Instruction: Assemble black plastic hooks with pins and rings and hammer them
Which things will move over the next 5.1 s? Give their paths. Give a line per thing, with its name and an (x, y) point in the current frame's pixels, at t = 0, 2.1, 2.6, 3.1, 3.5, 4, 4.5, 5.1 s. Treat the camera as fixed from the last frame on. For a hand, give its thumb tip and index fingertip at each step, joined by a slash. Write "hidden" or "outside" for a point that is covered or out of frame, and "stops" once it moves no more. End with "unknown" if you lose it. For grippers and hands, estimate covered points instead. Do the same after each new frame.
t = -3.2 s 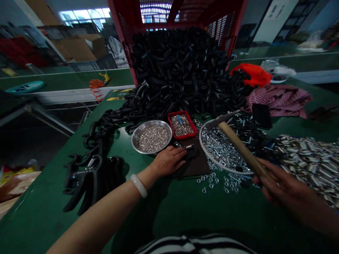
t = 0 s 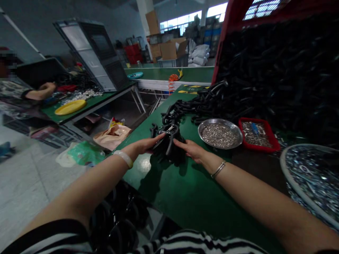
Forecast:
bunch of assembled black hooks: (168, 141) (122, 201) (120, 209) (120, 206) (119, 208) (121, 207) (124, 204) (120, 204)
right hand: (175, 141)/(173, 143) (114, 197)/(128, 191) (116, 210)/(121, 191) (122, 198)/(120, 188) (129, 206)/(122, 201) (125, 204)/(122, 197) (129, 201)/(124, 196) (130, 222)/(121, 205)

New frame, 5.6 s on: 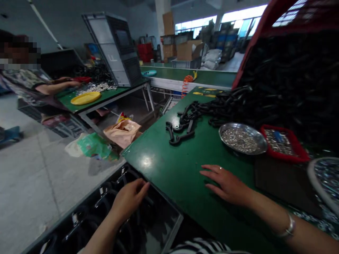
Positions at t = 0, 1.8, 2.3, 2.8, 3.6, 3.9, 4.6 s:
left hand: (152, 185)/(150, 192) (266, 132)/(256, 126) outside outside outside outside outside
right hand: (208, 186)/(199, 175) outside outside outside outside outside outside

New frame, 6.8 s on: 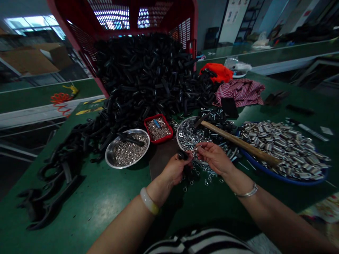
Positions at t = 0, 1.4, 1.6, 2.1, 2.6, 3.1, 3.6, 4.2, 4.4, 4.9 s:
black plastic hook body: (183, 158) (180, 175) (179, 176) (175, 176) (173, 167) (180, 167) (178, 168) (172, 161) (169, 157) (167, 159)
silver metal sleeve fitting: (199, 147) (185, 153) (185, 152) (183, 154) (174, 148) (178, 146) (176, 146) (174, 147) (166, 145) (163, 148)
left hand: (195, 155)/(191, 153) (191, 164)/(191, 167) (191, 164)/(190, 167) (177, 156)/(186, 167) (173, 148)/(178, 156) (180, 147)/(185, 156) (179, 147)/(184, 152) (174, 154)/(178, 159) (173, 158)/(175, 156) (174, 158)/(174, 157)
right hand: (197, 149)/(197, 146) (186, 154)/(182, 152) (185, 155)/(181, 153) (183, 154)/(181, 154) (188, 135)/(187, 135) (180, 155)/(182, 153) (219, 121)/(220, 120) (187, 161)/(175, 156) (185, 164)/(173, 155) (182, 162)/(175, 159)

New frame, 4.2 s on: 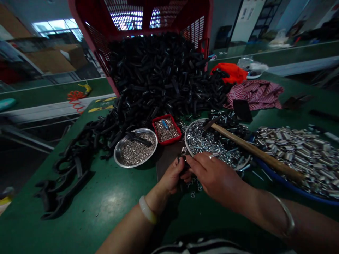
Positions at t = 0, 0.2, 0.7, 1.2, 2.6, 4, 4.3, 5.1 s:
black plastic hook body: (181, 165) (178, 161) (176, 163) (171, 163) (169, 164) (169, 171) (169, 172) (167, 170)
silver metal sleeve fitting: (184, 150) (176, 148) (172, 151) (167, 153) (173, 154) stops
small black clip with metal pin: (188, 162) (186, 163) (189, 163) (182, 160) (180, 161) (181, 168) (181, 171) (177, 168)
left hand: (184, 158)/(188, 164) (183, 163)/(184, 160) (184, 163)/(183, 161) (179, 159)/(176, 161) (177, 160)/(174, 163) (180, 172)/(174, 166) (174, 168)/(174, 170) (174, 164)/(173, 169)
right hand: (198, 168)/(185, 161) (196, 170)/(183, 160) (192, 168)/(184, 164) (183, 160)/(185, 170) (180, 156)/(185, 166) (180, 170)/(183, 171) (182, 162)/(185, 182) (177, 163)/(182, 177)

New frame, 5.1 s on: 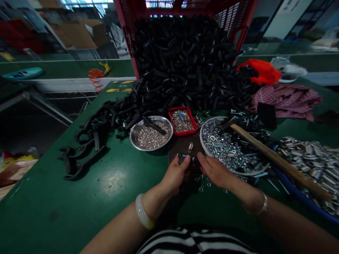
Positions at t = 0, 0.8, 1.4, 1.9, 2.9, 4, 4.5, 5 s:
wooden-handled hammer: (272, 155) (272, 155) (272, 155) (272, 155) (272, 155) (265, 146) (264, 145) (233, 159)
black plastic hook body: (184, 159) (188, 163) (182, 160) (187, 167) (184, 157) stops
silver metal sleeve fitting: (191, 147) (192, 148) (198, 157) (200, 160) (199, 154) stops
small black clip with metal pin: (194, 159) (192, 165) (185, 164) (190, 169) (191, 162) stops
left hand: (193, 155)/(189, 160) (198, 175)/(186, 159) (190, 173)/(185, 153) (193, 181)/(190, 168) (182, 127)/(181, 125) (192, 148)/(190, 148) (193, 150)/(189, 150) (195, 168)/(187, 151)
right hand: (196, 155)/(197, 170) (199, 152)/(196, 157) (197, 160)/(193, 151) (198, 154)/(200, 158) (220, 161)/(217, 157) (266, 155)/(271, 152) (270, 154)/(275, 150) (246, 175)/(239, 155)

